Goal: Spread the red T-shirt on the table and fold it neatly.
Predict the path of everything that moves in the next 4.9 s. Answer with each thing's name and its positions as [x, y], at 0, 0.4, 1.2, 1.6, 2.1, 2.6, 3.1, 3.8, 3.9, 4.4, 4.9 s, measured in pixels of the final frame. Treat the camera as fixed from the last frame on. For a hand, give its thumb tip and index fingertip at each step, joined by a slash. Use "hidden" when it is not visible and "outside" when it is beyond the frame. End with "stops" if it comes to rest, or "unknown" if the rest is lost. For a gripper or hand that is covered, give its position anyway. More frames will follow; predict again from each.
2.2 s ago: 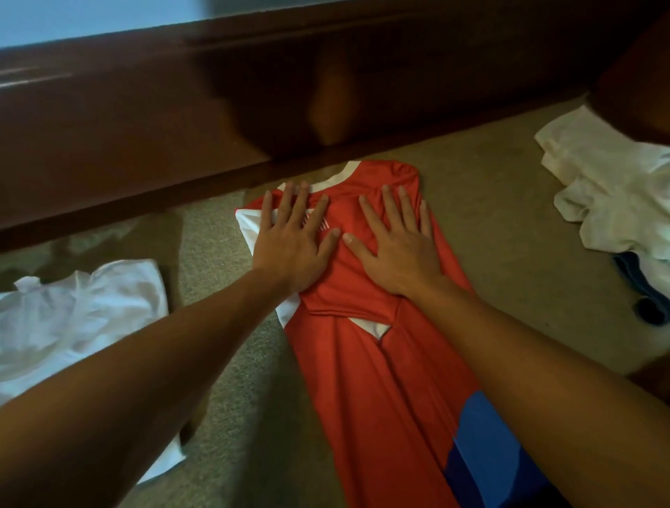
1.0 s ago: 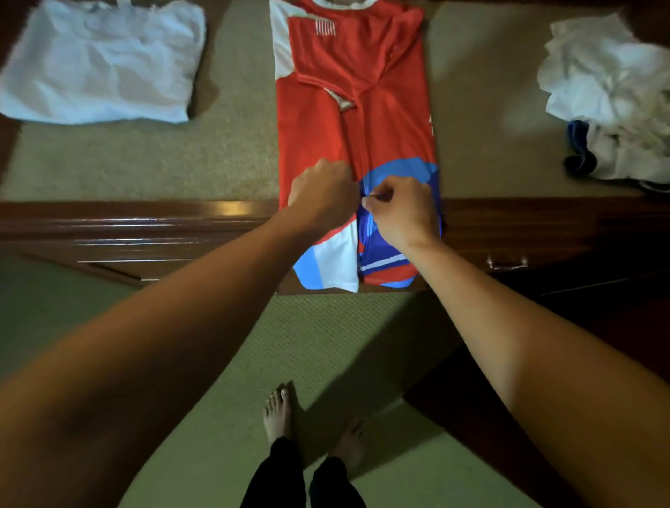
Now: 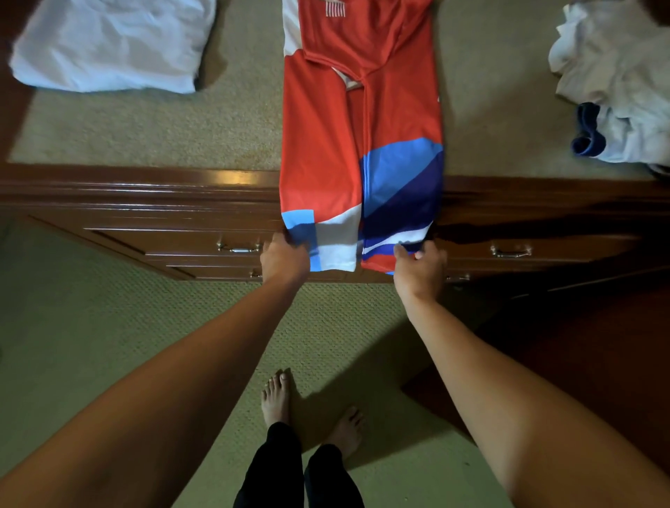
red patterned T-shirt: [362, 126] [362, 145] [361, 93] [361, 99] [359, 92] [358, 112] [358, 104] [364, 92] [364, 93] [364, 101] [362, 99]
left hand: [306, 244]/[295, 244] [311, 242]/[304, 251] [298, 83]/[304, 72] [290, 109]/[318, 98] [321, 58]/[320, 75] [295, 51]/[284, 53] [291, 77]/[272, 75] [299, 142]/[288, 152] [293, 138]/[284, 151] [289, 158]/[282, 179] [281, 167]/[281, 181]
right hand: [397, 245]/[406, 252] [404, 245]/[414, 245] [410, 82]/[430, 78] [438, 115]/[403, 86] [432, 76]/[417, 75] [410, 68]/[425, 77] [418, 99]/[439, 111] [433, 149]/[452, 155] [431, 145]/[457, 156] [446, 155]/[459, 183] [442, 173]/[456, 190]

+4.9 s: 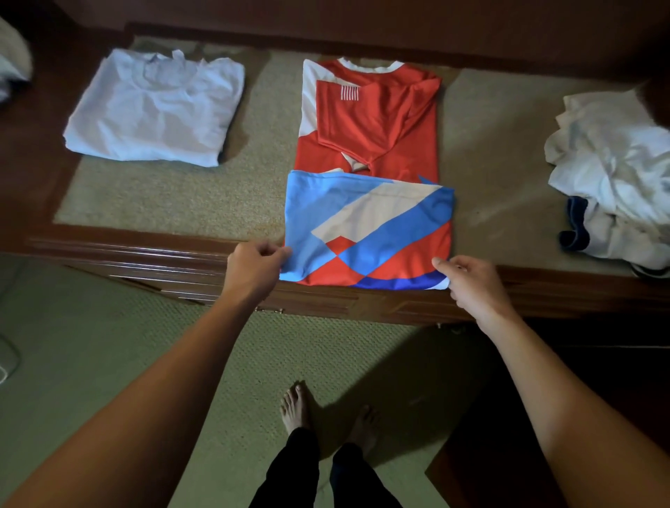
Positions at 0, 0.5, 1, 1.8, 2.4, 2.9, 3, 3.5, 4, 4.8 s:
red patterned T-shirt: [367, 176] [368, 180] [369, 172] [371, 109] [370, 117] [368, 113] [370, 111] [378, 85] [396, 84] [394, 113]
left hand: [287, 247]/[286, 260] [319, 302]/[319, 266] [304, 277]/[318, 265] [325, 62]/[316, 63] [323, 62]/[315, 62] [312, 90]/[297, 106] [316, 104]/[305, 114] [338, 97]/[344, 86] [339, 105]/[343, 105] [362, 122]/[355, 94]
right hand: [432, 259]/[443, 280] [401, 306]/[414, 270] [424, 274]/[420, 261] [427, 61]/[424, 52] [418, 66]/[417, 62] [392, 80]/[392, 80] [369, 87]/[368, 90] [317, 56]/[312, 61] [380, 69]/[368, 46] [433, 118]/[438, 94]

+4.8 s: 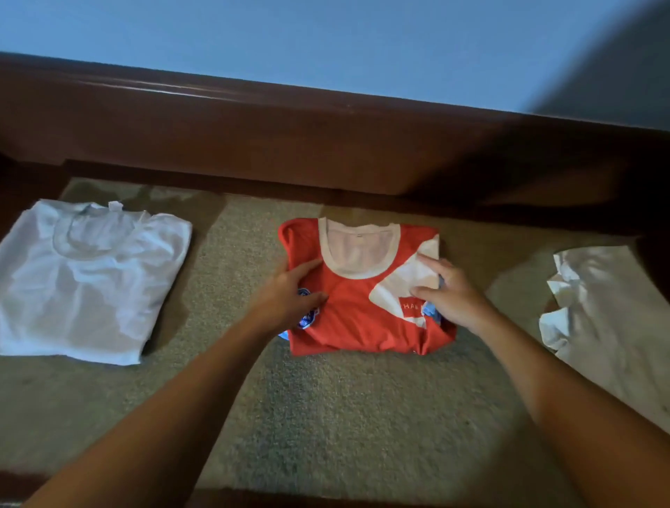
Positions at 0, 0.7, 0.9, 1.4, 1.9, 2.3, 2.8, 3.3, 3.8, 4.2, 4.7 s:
red patterned T-shirt: [364, 287] [363, 296] [362, 297] [358, 306] [358, 306] [359, 306] [358, 313] [359, 310] [350, 308] [266, 294] [99, 269]
left hand: [326, 297]/[320, 258] [321, 308]/[311, 271] [321, 303]/[305, 267] [339, 295]/[315, 259] [296, 324]/[280, 326] [294, 355]/[281, 366] [301, 337]/[273, 313] [326, 318]/[314, 290] [312, 328]/[284, 266] [217, 318]/[185, 252] [26, 290]/[7, 215]
right hand: [410, 292]/[415, 257] [399, 327]/[406, 268] [404, 322]/[416, 273] [378, 294]/[408, 250] [408, 308]/[422, 288] [436, 339]/[451, 335] [412, 328]/[433, 293] [396, 322]/[403, 281] [384, 319]/[408, 264] [305, 306]/[333, 241] [133, 284]/[175, 219]

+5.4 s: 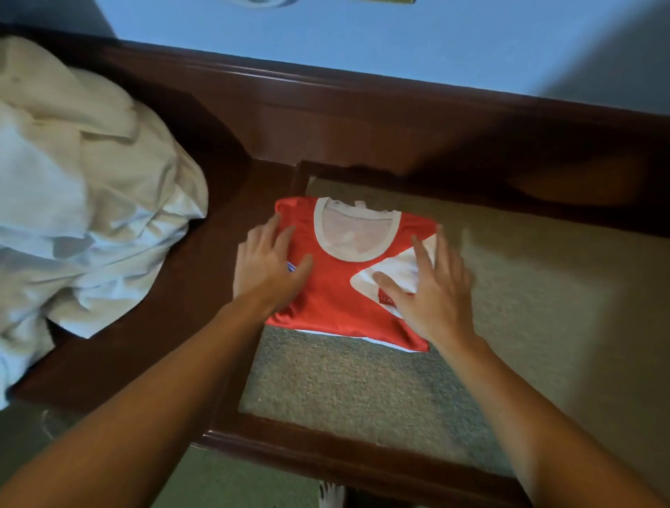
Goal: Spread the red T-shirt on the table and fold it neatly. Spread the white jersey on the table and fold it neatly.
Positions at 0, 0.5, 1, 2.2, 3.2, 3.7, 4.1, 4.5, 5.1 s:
left hand: [310, 258]/[293, 226] [351, 279]/[328, 239] [620, 298]/[595, 280] outside outside outside outside outside outside
right hand: [377, 273]/[416, 237] [360, 282]/[389, 246] outside outside outside outside outside outside outside

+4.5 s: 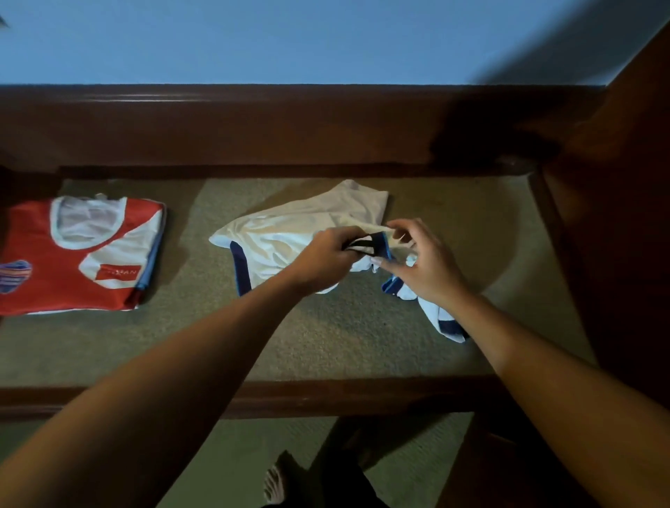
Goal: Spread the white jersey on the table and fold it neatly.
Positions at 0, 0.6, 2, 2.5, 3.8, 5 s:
white Alonso jersey: [330, 243] [288, 310] [316, 343] [338, 283] [355, 275] [363, 261]
left hand: [358, 253]/[370, 249] [238, 183]/[253, 185] [224, 195]/[234, 209] [263, 177]/[269, 173] [395, 203]/[395, 198] [447, 230]/[442, 208]
right hand: [377, 260]/[390, 230] [393, 219]/[388, 206] [419, 193]/[425, 203] [388, 167]/[387, 174] [419, 216]/[423, 228] [489, 221]/[488, 220]

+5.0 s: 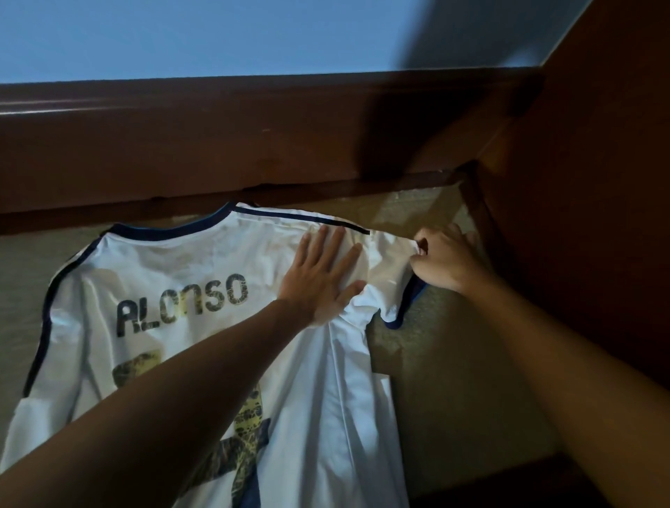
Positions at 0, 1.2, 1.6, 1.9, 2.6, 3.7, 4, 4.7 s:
white Alonso jersey: [225, 367] [230, 378] [220, 397] [220, 397] [155, 416] [115, 430] [108, 440] outside
left hand: [361, 280]/[356, 242] [363, 275]/[351, 252] [380, 284]/[371, 250] [217, 260]/[227, 263] outside outside outside outside
right hand: [417, 256]/[416, 253] [446, 262]/[461, 252] [389, 285]/[396, 247] [299, 279]/[312, 289] [31, 316]/[47, 305] [11, 348]/[45, 323] [22, 401]/[55, 372] outside

